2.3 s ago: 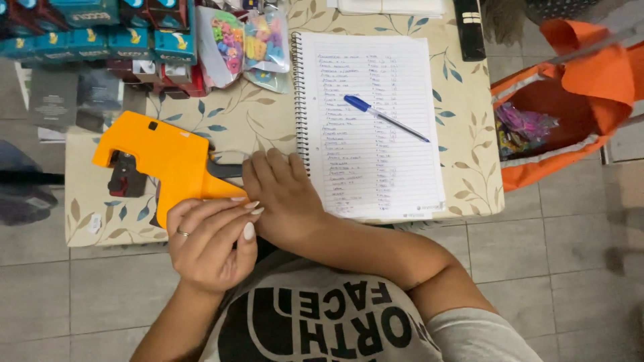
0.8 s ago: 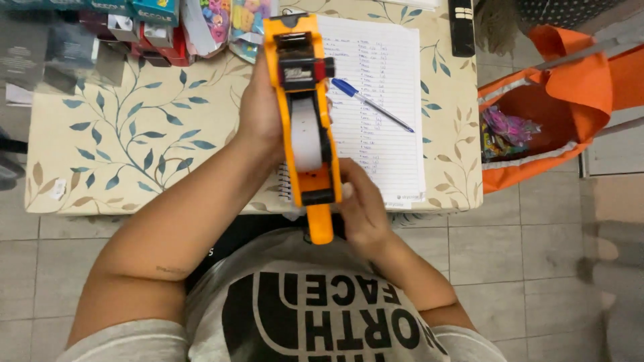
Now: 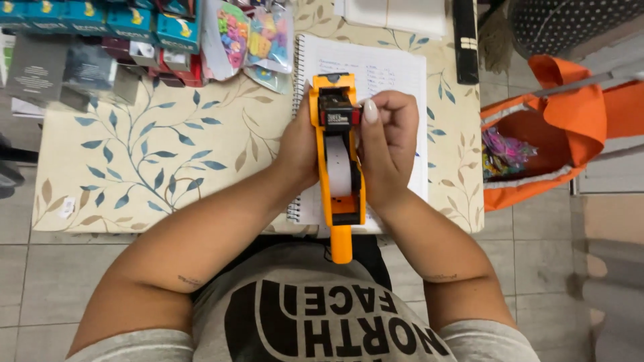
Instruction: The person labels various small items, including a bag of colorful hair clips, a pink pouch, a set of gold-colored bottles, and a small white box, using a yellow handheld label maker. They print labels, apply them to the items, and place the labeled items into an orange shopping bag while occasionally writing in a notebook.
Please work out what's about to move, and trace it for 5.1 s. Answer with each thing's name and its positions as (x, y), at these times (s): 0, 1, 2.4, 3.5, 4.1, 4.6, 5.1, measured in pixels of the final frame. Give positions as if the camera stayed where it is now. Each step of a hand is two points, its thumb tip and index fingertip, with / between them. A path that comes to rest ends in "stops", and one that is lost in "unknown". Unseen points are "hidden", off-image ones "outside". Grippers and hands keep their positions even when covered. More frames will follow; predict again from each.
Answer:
left hand: (308, 82)/(339, 100) (321, 81)/(353, 99) (320, 83)/(350, 98) (322, 86)/(351, 104) (322, 89)/(351, 105) (322, 85)/(354, 102) (301, 85)/(341, 97)
right hand: (376, 106)/(370, 101) (390, 117)/(385, 114) (395, 126)/(386, 121) (398, 126)/(385, 125) (403, 126)/(387, 128) (390, 132)/(380, 139) (423, 198)/(387, 174)

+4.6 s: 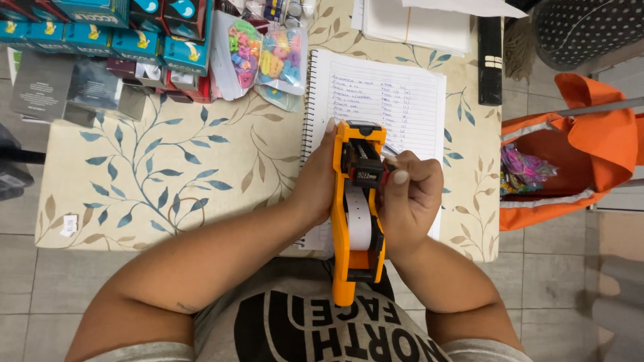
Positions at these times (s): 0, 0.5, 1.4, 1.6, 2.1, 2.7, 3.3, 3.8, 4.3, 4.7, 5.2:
yellow handheld label maker: (358, 201) (361, 180) (415, 202) (404, 211) (404, 209) (401, 206) (368, 218) (203, 154) (206, 165) stops
small white price label: hidden hidden hidden hidden (343, 129) (328, 107) (282, 122) (243, 174) (260, 184) (247, 191) (195, 174)
small white price label: hidden hidden hidden hidden hidden (348, 129) (307, 133) (269, 192) (284, 200) (272, 203) (224, 180)
small white price label: hidden hidden hidden hidden hidden hidden (329, 163) (286, 219) (303, 237) (305, 188) (290, 56)
left hand: (335, 117)/(368, 131) (313, 112)/(355, 123) (360, 149)/(390, 154) (336, 137)/(369, 145) (335, 137)/(339, 125) (338, 141)/(324, 109) (287, 173)/(281, 123) (216, 217)/(240, 186) (241, 223)/(274, 177) (218, 229)/(264, 189) (198, 218)/(200, 178)
right hand: (406, 172)/(394, 177) (438, 250)/(400, 211) (389, 252)/(397, 257) (384, 263)/(390, 252) (387, 258)/(392, 247) (386, 258)/(381, 257) (383, 285)/(374, 255) (258, 224)/(264, 195) (324, 221)/(324, 217) (320, 217)/(317, 224) (290, 106)/(295, 70)

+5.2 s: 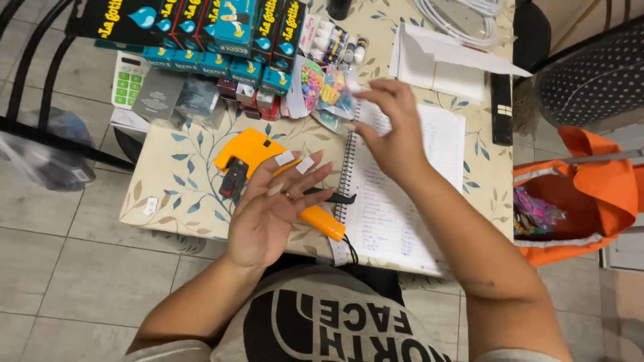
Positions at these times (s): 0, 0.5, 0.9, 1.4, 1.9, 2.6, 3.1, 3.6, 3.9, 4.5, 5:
bundle of pink pouches of colorful hair clips: (324, 90) (323, 102) (376, 136) (390, 183) (382, 178) (379, 184) (383, 184) (373, 183) (373, 184) (396, 185) (406, 187)
small white price label: (285, 158) (278, 150) (279, 137) (336, 135) (339, 134) (339, 137) (343, 140) (349, 142) (353, 143) (359, 145) (390, 187)
small white price label: (305, 165) (299, 160) (303, 147) hidden hidden hidden hidden hidden hidden hidden (388, 175)
small white price label: (353, 85) (355, 40) hidden hidden hidden (433, 228) hidden hidden hidden (397, 218) hidden
left hand: (280, 193)/(289, 161) (274, 180)/(288, 153) (318, 184)/(284, 134) (403, 221)/(355, 137) (399, 214)/(363, 159) (395, 209)/(357, 157) (398, 212)/(359, 160) (390, 208)/(349, 163) (392, 205)/(348, 155) (412, 200)/(359, 143) (386, 207)/(395, 185)
right hand: (347, 123)/(355, 96) (331, 114)/(352, 47) (391, 124)/(409, 87) (402, 188)/(447, 143) (402, 214)/(417, 216) (434, 228)/(447, 230) (404, 215)/(429, 204) (398, 209)/(420, 199) (410, 207)/(441, 185) (420, 203)/(419, 195) (430, 199)/(436, 188)

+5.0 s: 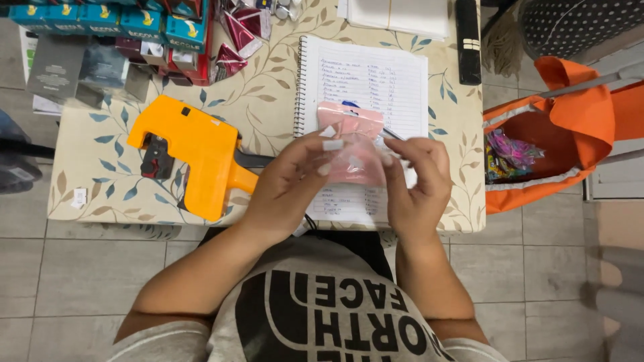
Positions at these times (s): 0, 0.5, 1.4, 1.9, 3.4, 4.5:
bundle of pink pouches of colorful hair clips: (350, 143) (355, 147) (358, 147) (365, 142) (370, 144) (358, 136)
left hand: (329, 167)/(339, 141) (346, 174)/(340, 129) (350, 157)/(362, 112) (345, 149)/(357, 105) (370, 185)/(376, 137) (348, 153)/(360, 136)
right hand: (382, 153)/(387, 140) (401, 159)/(417, 167) (373, 172)/(373, 172) (360, 154)/(389, 146) (430, 165)/(428, 179) (361, 169)/(383, 151)

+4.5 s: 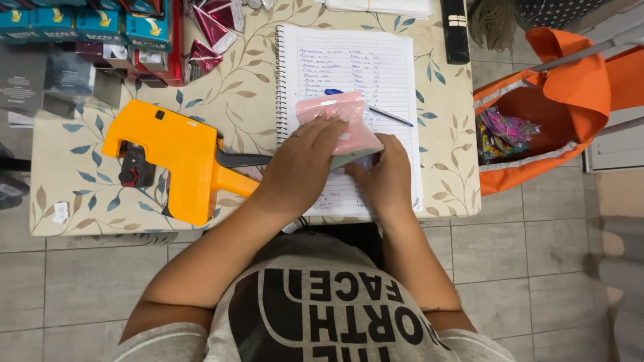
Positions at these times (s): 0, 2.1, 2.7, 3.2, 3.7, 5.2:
bundle of pink pouches of colorful hair clips: (340, 128) (529, 143) (523, 148) (512, 148) stops
ballpoint pen with blue cap: (372, 109) (372, 109) (372, 109) (372, 109) (368, 109) (363, 174)
left hand: (333, 145)/(345, 126) (208, 172)/(253, 176) (339, 177)/(350, 144) (311, 191)/(321, 174) (307, 204)/(308, 196) (300, 206)/(303, 196)
right hand: (350, 160)/(372, 140) (526, 149)/(522, 165) (507, 166)/(523, 160) (522, 129)/(522, 138) (404, 133)/(405, 123) (317, 173)/(317, 174)

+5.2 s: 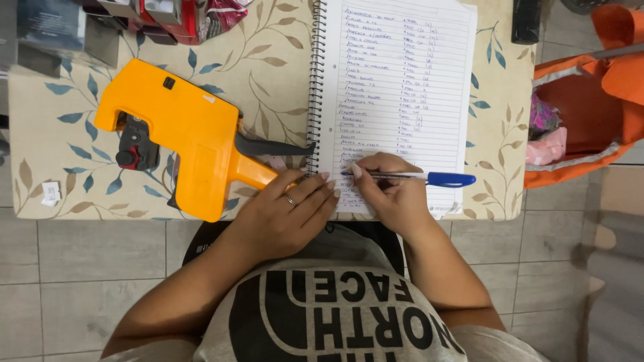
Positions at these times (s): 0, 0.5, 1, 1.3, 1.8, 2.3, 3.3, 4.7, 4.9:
ballpoint pen with blue cap: (408, 176) (435, 166) (413, 123) (409, 121) (404, 123) (413, 125) stops
bundle of gold-colored bottles: hidden hidden hidden hidden outside outside outside outside (409, 32)
left hand: (333, 208)/(336, 197) (335, 206)/(337, 197) (333, 234)/(336, 221) (287, 159)/(293, 144) (281, 129)/(282, 129) (277, 150)/(271, 153) (272, 161)/(291, 152) (265, 150)/(272, 142) (274, 165)/(281, 153)
right hand: (351, 168)/(350, 168) (376, 152)/(369, 154) (413, 159)/(425, 173) (411, 152)/(425, 160) (402, 156)/(427, 155) outside outside outside (421, 58)/outside

